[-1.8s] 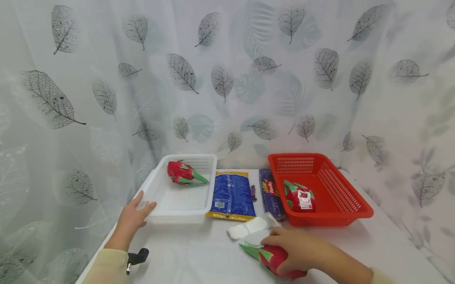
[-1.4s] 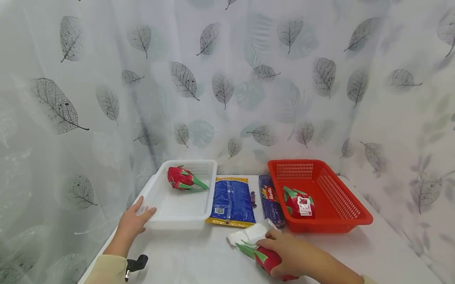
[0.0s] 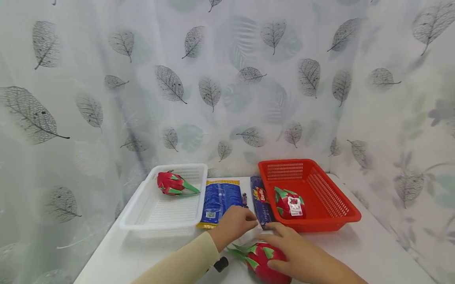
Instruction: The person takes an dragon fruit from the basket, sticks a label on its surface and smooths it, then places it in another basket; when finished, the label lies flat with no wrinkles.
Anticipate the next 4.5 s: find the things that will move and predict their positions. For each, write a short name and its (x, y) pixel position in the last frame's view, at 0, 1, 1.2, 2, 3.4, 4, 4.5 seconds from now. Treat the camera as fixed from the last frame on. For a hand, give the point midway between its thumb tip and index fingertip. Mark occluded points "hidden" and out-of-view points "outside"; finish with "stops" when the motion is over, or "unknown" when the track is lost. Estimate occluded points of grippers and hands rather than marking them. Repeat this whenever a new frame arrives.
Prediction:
white label backing strip: (252, 234) (209, 207) (207, 203) (230, 214) (231, 213) (238, 217) (253, 234)
white fruit label with red print: hidden hidden (211, 204) (230, 217) (253, 205) (266, 206) (270, 208)
left hand: (259, 223) (213, 197) (211, 193) (228, 197) (224, 202) (244, 210) (260, 225)
right hand: (263, 255) (253, 248) (253, 249) (231, 214) (263, 199) (277, 198) (281, 199)

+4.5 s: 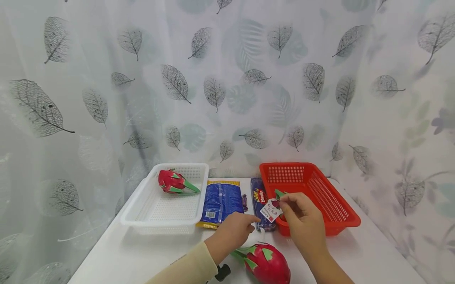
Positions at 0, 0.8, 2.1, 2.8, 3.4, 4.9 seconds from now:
red dragon fruit with green tips: (267, 263) (270, 267) (235, 264) (229, 253) (231, 259) (231, 257)
white label backing strip: (253, 235) (226, 231) stops
white fruit label with red print: (271, 210) (271, 207) (254, 236) (259, 232) (249, 243) (236, 253)
left hand: (260, 226) (276, 263) (242, 265) (236, 254) (239, 257) (238, 259)
right hand: (282, 201) (282, 202) (254, 233) (260, 228) (250, 238) (236, 255)

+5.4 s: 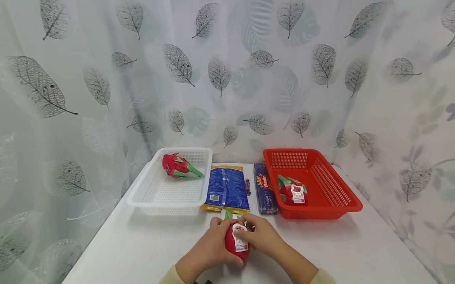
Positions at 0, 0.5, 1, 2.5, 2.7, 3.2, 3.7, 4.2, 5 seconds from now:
red dragon fruit with green tips: (237, 241) (237, 242) (237, 242) (239, 241) (239, 242) (239, 242) (244, 229) (293, 183) (320, 173)
white fruit label with red print: (240, 237) (240, 239) (241, 240) (242, 240) (242, 240) (242, 239) (250, 228) (306, 191) (324, 171)
left hand: (242, 243) (242, 243) (242, 242) (243, 243) (244, 243) (244, 244) (254, 231) (270, 204) (289, 198)
right hand: (238, 232) (239, 229) (239, 232) (243, 231) (242, 232) (235, 232) (240, 225) (294, 182) (317, 169)

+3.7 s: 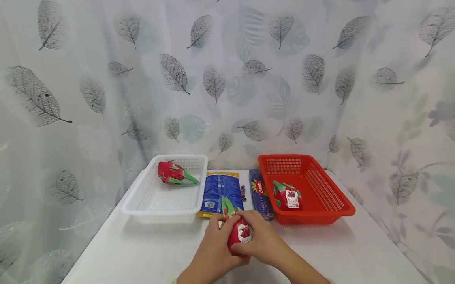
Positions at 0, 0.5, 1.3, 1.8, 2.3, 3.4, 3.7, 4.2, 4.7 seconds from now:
red dragon fruit with green tips: (239, 234) (285, 187) (312, 177) (317, 184) (313, 194) (310, 198) stops
white fruit label with red print: (245, 234) (299, 194) (316, 175) (318, 183) (316, 194) (313, 198) (313, 197) (314, 201) (314, 201)
left hand: (249, 236) (264, 209) (284, 203) (283, 202) (284, 203) (284, 204) (283, 204) (234, 212) (147, 202)
right hand: (235, 230) (287, 186) (310, 173) (312, 181) (312, 193) (309, 199) (309, 198) (311, 194) (265, 184)

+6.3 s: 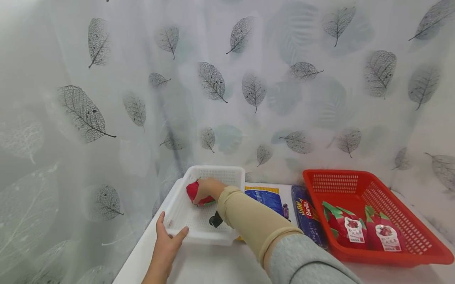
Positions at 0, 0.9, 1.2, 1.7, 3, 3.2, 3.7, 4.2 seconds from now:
red dragon fruit with green tips: (199, 192) (200, 217) (198, 214) (220, 205) outside outside outside outside
white label backing strip: (281, 270) (281, 270) (281, 270) (281, 270) (281, 270) (281, 270) (301, 279) (277, 277)
right hand: (199, 192) (195, 219) (195, 214) (221, 211) outside outside outside outside

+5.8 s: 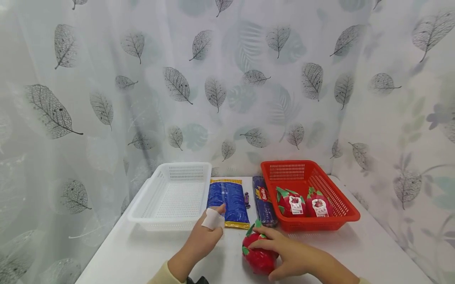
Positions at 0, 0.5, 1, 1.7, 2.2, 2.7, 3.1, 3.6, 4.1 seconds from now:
red dragon fruit with green tips: (261, 252) (259, 250) (255, 247) (255, 247) (255, 247) (255, 247) (259, 244) (260, 245) (253, 239)
white label backing strip: (213, 220) (222, 212) (233, 219) (234, 223) (218, 222) (221, 253) hidden hidden hidden
white fruit label with red print: hidden (231, 233) (243, 240) (244, 242) (250, 235) (260, 229) (264, 222) (265, 224) (261, 235)
left hand: (226, 217) (222, 205) (234, 211) (234, 215) (220, 213) (226, 225) (265, 239) (267, 248) (259, 241)
right hand: (262, 265) (254, 243) (244, 236) (245, 242) (261, 232) (272, 224) (275, 219) (274, 219) (263, 228)

